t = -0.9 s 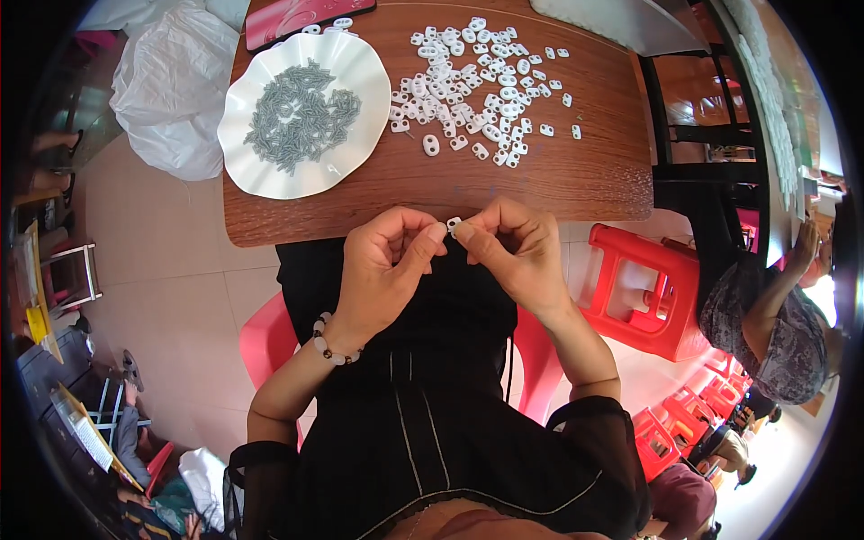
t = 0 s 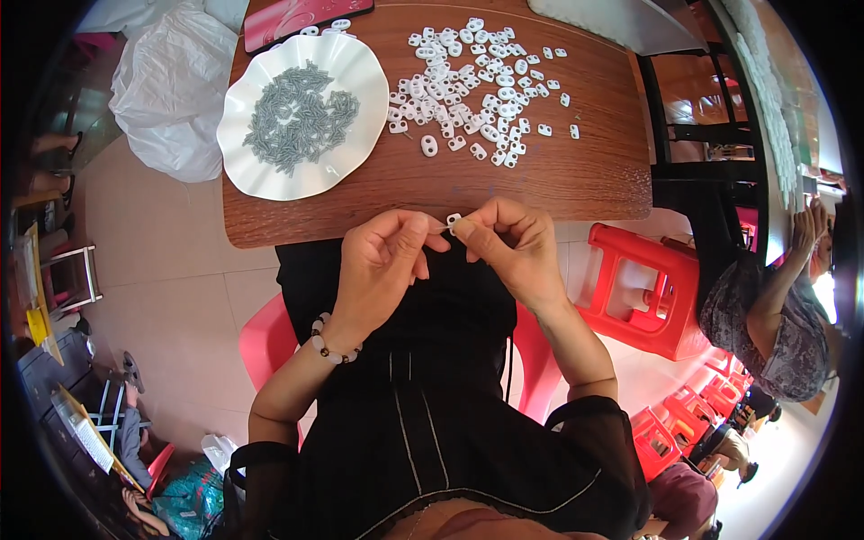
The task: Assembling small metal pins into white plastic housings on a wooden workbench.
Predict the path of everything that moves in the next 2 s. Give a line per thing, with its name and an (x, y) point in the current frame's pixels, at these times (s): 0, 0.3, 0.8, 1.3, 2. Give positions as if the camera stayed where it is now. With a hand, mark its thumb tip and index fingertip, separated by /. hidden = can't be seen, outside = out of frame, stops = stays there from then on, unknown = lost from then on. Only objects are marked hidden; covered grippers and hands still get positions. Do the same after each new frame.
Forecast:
white plastic housing: (454, 221) (459, 216) (493, 206) (492, 206) (525, 199)
small metal pin: (446, 225) (446, 222) (480, 211) (479, 209) (511, 200)
left hand: (426, 223)/(438, 231) (406, 212)/(427, 220) outside outside (421, 162)/(434, 138)
right hand: (460, 229)/(461, 236) (464, 223)/(465, 229) (501, 210)/(498, 218) (500, 211)/(495, 218) (533, 204)/(526, 211)

